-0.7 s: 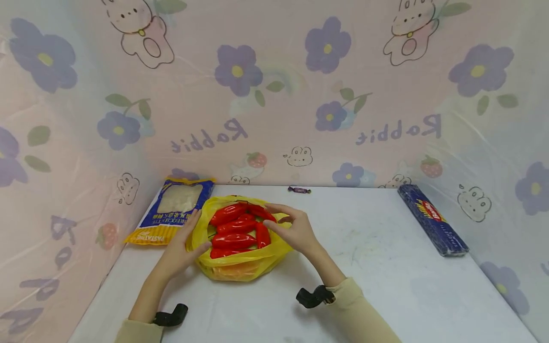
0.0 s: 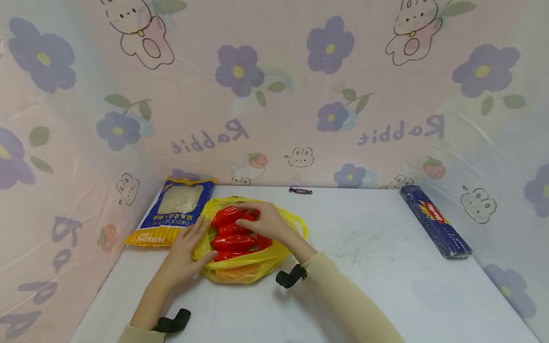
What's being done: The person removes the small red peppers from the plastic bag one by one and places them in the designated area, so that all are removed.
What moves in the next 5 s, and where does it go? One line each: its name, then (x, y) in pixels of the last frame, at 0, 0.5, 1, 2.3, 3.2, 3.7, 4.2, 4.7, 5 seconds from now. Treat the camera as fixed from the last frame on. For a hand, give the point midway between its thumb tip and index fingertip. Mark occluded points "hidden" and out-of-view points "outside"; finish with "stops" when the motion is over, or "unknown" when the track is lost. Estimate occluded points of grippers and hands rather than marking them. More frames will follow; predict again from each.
small red pepper: (228, 215) (229, 214) (230, 215) (235, 216) (261, 197) (308, 191) (330, 197) (330, 202) (328, 202)
right hand: (236, 217) (235, 215) (234, 212) (242, 211) (273, 197) (318, 193) (341, 201) (338, 209) (336, 211)

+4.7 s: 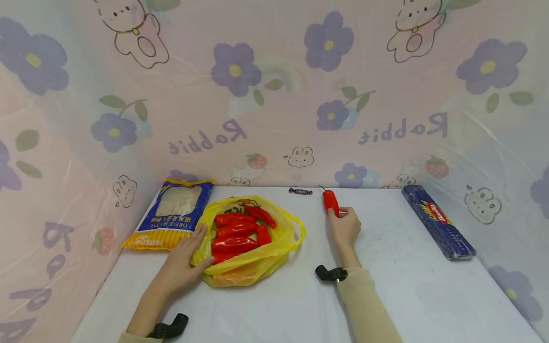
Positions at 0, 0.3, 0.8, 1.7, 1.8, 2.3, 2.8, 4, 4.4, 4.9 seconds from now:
right hand: (339, 210) (336, 212) (335, 210) (333, 207) (334, 207) (334, 206) (321, 191) (251, 214) (255, 211) (262, 216)

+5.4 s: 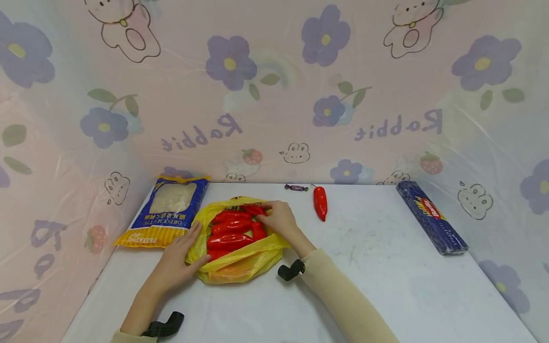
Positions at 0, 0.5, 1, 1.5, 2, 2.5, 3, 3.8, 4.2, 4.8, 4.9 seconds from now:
small red pepper: (254, 211) (255, 208) (251, 212) (250, 208) (284, 190) (336, 188) (343, 199) stops
right hand: (260, 212) (263, 210) (260, 213) (261, 210) (296, 195) (347, 193) (354, 204) (353, 205) (352, 205) (354, 201) (354, 200)

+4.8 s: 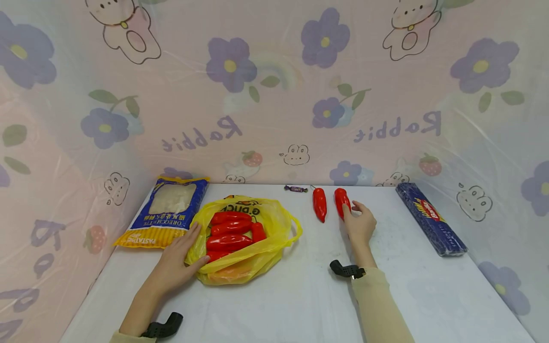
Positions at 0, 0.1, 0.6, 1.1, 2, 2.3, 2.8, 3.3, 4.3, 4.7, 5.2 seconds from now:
small red pepper: (258, 232) (258, 232) (258, 232) (258, 232) (257, 233) (257, 234) (257, 234) (258, 229) (258, 222) (260, 217) (273, 203)
right hand: (353, 203) (354, 201) (338, 188) (274, 207) (257, 237) (255, 238) (256, 236) (257, 230) (259, 216) (261, 209) (276, 196)

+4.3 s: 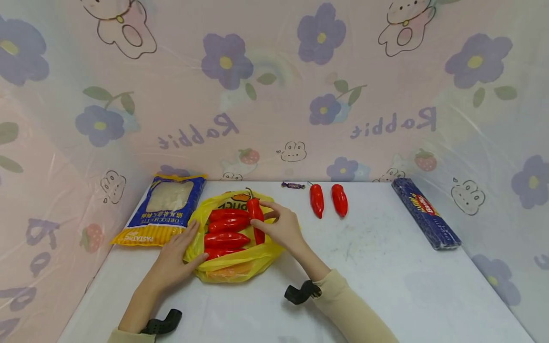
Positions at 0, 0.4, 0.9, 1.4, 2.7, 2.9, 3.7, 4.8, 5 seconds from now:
small red pepper: (256, 218) (257, 213) (271, 200) (299, 199) (362, 202) stops
right hand: (257, 213) (258, 205) (273, 192) (303, 191) (368, 196) (368, 197) (371, 197) (363, 193) (343, 193)

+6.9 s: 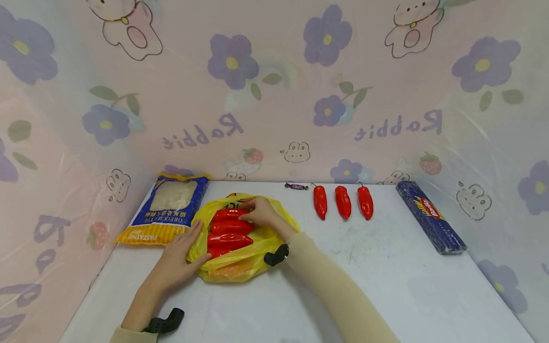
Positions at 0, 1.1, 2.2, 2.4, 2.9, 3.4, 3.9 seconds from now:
small red pepper: (231, 215) (233, 214) (250, 220) (261, 217) (303, 197) (357, 187) (384, 200)
right hand: (239, 214) (240, 212) (261, 219) (272, 218) (314, 201) (369, 190) (397, 204)

